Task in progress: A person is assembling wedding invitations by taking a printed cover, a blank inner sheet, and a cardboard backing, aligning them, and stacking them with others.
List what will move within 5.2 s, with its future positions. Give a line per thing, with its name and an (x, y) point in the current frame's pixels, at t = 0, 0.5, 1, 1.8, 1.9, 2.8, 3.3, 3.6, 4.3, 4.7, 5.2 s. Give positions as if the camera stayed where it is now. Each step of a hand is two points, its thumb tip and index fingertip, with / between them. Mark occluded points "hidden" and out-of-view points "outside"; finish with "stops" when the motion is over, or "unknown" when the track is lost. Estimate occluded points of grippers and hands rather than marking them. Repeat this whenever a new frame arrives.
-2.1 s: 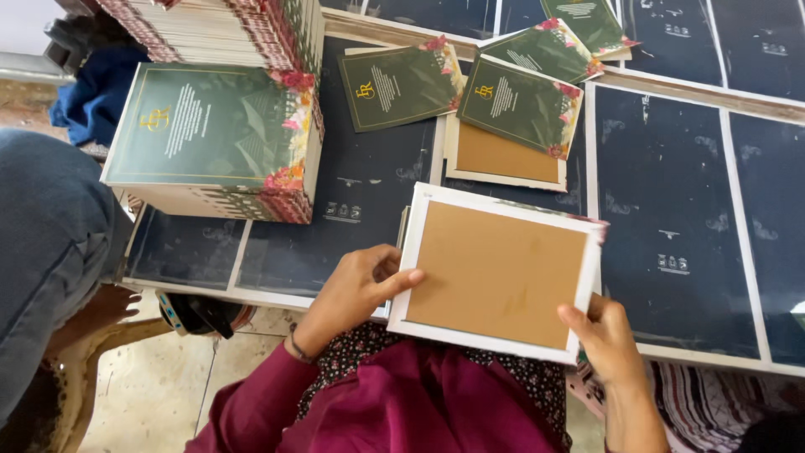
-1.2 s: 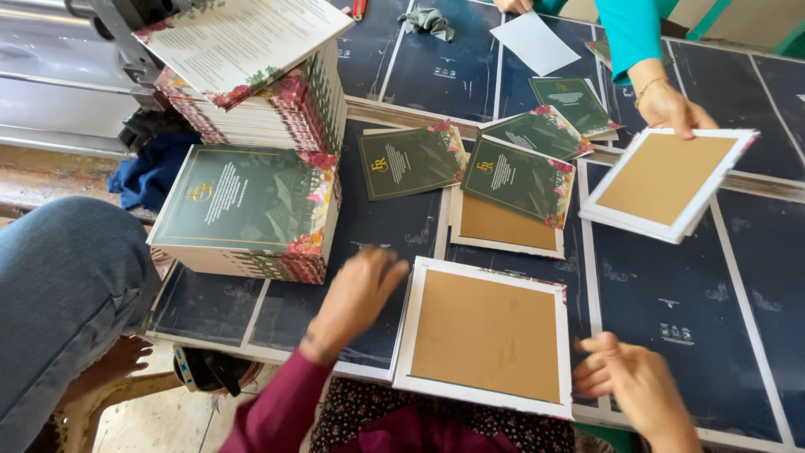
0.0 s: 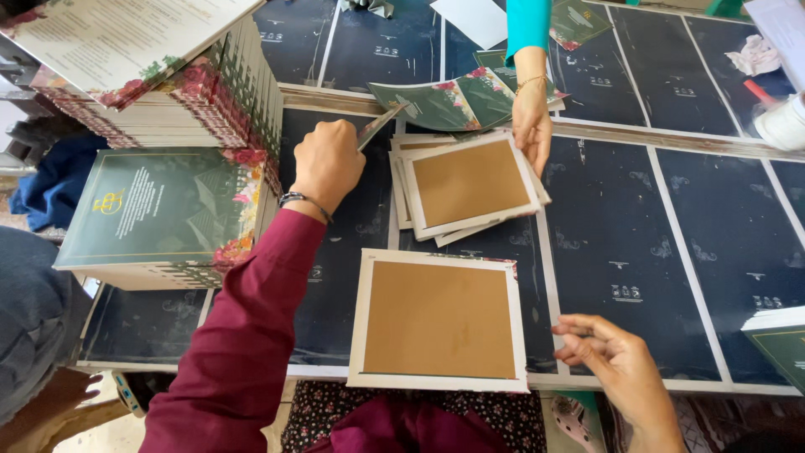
green floral printed cover: (380, 126) (360, 154) (348, 127) (438, 265) (440, 291) (456, 316) (468, 315) (442, 316) (433, 314) (439, 318) (442, 321)
green floral cover with white back: hidden hidden (396, 157) (461, 202) (461, 202) (461, 202) (461, 202) (461, 202) (461, 202) (461, 202) (475, 197)
left hand: (343, 153)/(343, 154) (335, 150)/(337, 146) (353, 169)/(355, 166) (400, 302)/(400, 302) (401, 328)/(401, 325) (366, 342)/(360, 346) (379, 349)/(368, 345) (354, 352)/(352, 352) (359, 353)/(356, 302) (368, 319)/(372, 277) (395, 222)/(402, 200)
right hand: (569, 338)/(557, 320) (441, 198)/(437, 190) (415, 163)/(410, 153) (548, 259)/(533, 261) (535, 302)/(532, 293) (557, 348)/(559, 331) (556, 356)/(565, 339) (525, 352)/(533, 337) (519, 349)/(507, 306) (518, 353)/(518, 326) (532, 236)/(539, 226)

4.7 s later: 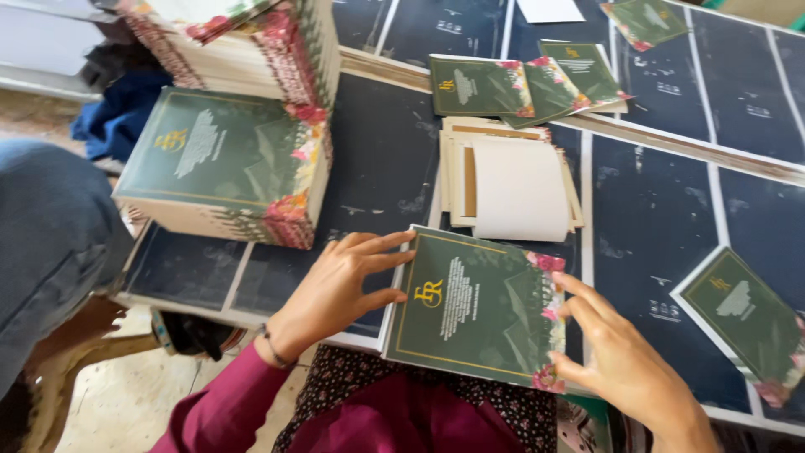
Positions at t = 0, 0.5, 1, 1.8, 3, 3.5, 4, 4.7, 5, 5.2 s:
green floral cover with white back: (519, 189) (522, 192) (520, 176) (357, 96) (517, 295) (504, 312) (492, 303) (489, 304) (483, 306) (486, 311)
white-edged cardboard backing: (470, 181) (470, 181) (470, 181) (537, 212) (478, 369) hidden hidden hidden hidden hidden
left hand: (405, 298)/(414, 256) (441, 204)/(452, 183) (471, 163)/(478, 153) (303, 143)/(297, 140) (425, 360)/(398, 298) (402, 326)/(401, 324) (396, 327)/(393, 325) (395, 329)/(389, 330) (402, 327)/(413, 279) (411, 306)/(420, 273)
right hand: (549, 356)/(552, 329) (573, 240)/(581, 232) (569, 244)/(577, 211) (570, 238)/(574, 230) (600, 359)/(614, 341) (599, 372)/(604, 354) (569, 364)/(581, 351) (566, 367)/(585, 356) (567, 359)/(557, 311) (564, 365)/(557, 326)

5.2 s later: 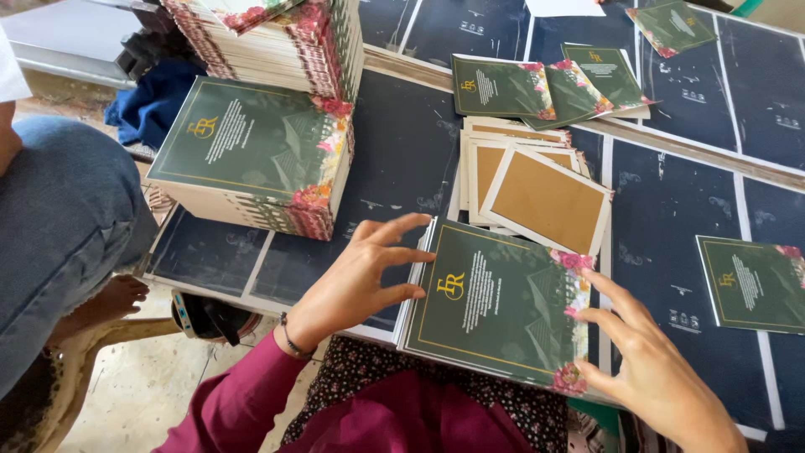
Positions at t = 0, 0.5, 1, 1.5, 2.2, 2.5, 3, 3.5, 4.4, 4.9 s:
green floral cover with white back: (501, 305) (495, 305) (487, 359) (487, 359) (487, 359) (487, 359) (487, 359) (487, 359) hidden hidden
white-edged cardboard backing: (547, 201) (547, 201) (547, 201) (612, 194) (514, 286) (514, 286) (514, 286) (514, 286) hidden hidden
green floral printed cover: (502, 89) (502, 89) (502, 89) (501, 88) (472, 154) (522, 125) (610, 132) (559, 239) (550, 291) (512, 279)
green floral cover with white back: hidden hidden hidden hidden (531, 177) (518, 181) (567, 174) stops
left hand: (424, 297)/(435, 264) (422, 291)/(429, 267) (463, 182)/(460, 170) (450, 107)/(450, 111) (515, 152)/(510, 156) (526, 131)/(530, 130) (539, 63)/(555, 67) (446, 258)/(447, 262) (450, 304)/(444, 295) (426, 303)/(422, 297)
right hand: (576, 364)/(571, 325) (562, 348)/(570, 314) (578, 267)/(590, 221) (665, 272)/(655, 238) (573, 183)/(573, 175) (544, 207)/(546, 198) (636, 219)/(615, 225) (617, 339)/(625, 323) (619, 368)/(633, 353) (585, 346)/(601, 338)

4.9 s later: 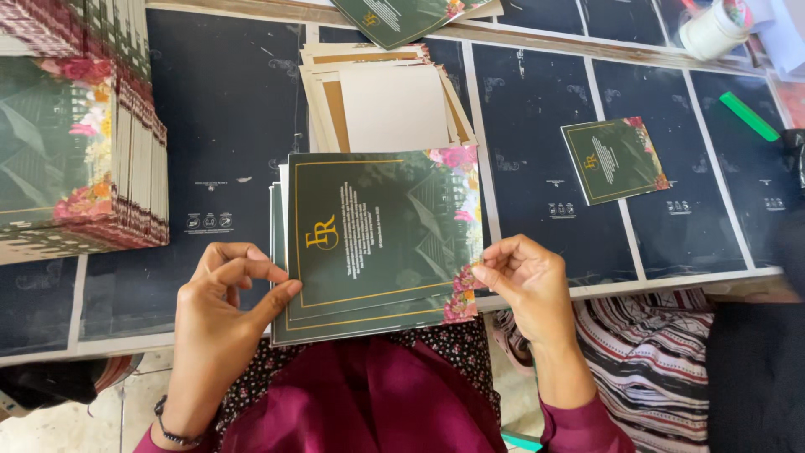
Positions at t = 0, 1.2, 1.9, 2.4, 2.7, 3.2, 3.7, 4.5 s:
green floral cover with white back: (394, 108) (394, 108) (398, 91) (380, 9) outside outside outside hidden
white-edged cardboard backing: hidden hidden hidden hidden (358, 96) (376, 115) (407, 115) (350, 316)
left hand: (298, 283)/(290, 279) (304, 133)/(309, 111) (362, 130)/(351, 97) (332, 58)/(330, 40) outside outside outside (235, 234)/(214, 230)
right hand: (473, 271)/(484, 259) (478, 182)/(480, 166) (447, 165)/(448, 161) (432, 126)/(431, 102) (429, 174)/(416, 141) (412, 160)/(404, 131) (530, 156)/(512, 122) (464, 265)/(475, 249)

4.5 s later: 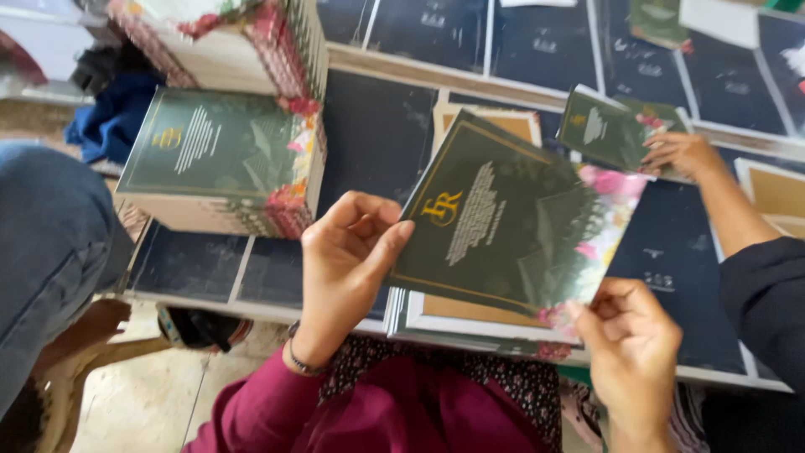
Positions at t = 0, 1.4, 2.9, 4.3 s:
green floral cover with white back: (509, 226) (490, 270) (496, 271) (469, 340)
white-edged cardboard backing: (493, 126) (493, 126) (499, 134) (492, 268)
left hand: (407, 228)/(393, 222) (413, 283)/(409, 283) (427, 262)/(426, 222) (463, 193)/(465, 194)
right hand: (572, 301)/(586, 289) (568, 316)/(582, 310) (544, 177)/(550, 145) (560, 324)/(570, 321)

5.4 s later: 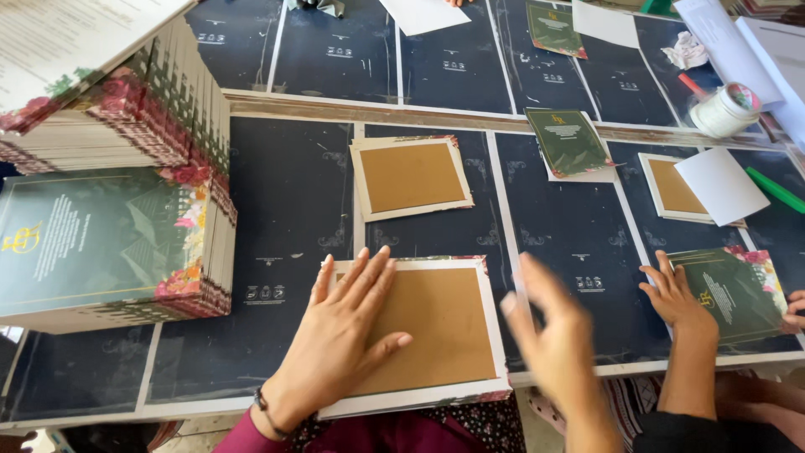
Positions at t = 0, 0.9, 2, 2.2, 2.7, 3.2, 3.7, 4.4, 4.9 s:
green floral printed cover: (569, 141) (534, 162) (427, 314) (433, 301) (456, 281) (437, 315) (435, 316) (410, 322) (418, 326)
sheet with blank white back: hidden (557, 184) (327, 190) stops
left hand: (411, 336)/(393, 265) (401, 230)/(404, 216) (295, 216)/(276, 248) (353, 264)/(325, 263) (350, 296)/(339, 300) (345, 360)/(332, 362) (346, 363)/(330, 360) (332, 367)/(321, 368) (345, 374)/(331, 314)
right hand: (510, 301)/(524, 257) (583, 137)/(580, 131) (498, 385)/(471, 365) (533, 339)/(536, 339) (537, 349)/(548, 346) (521, 347)/(531, 342) (518, 358)/(528, 344) (496, 359)/(509, 354) (502, 361)/(494, 318)

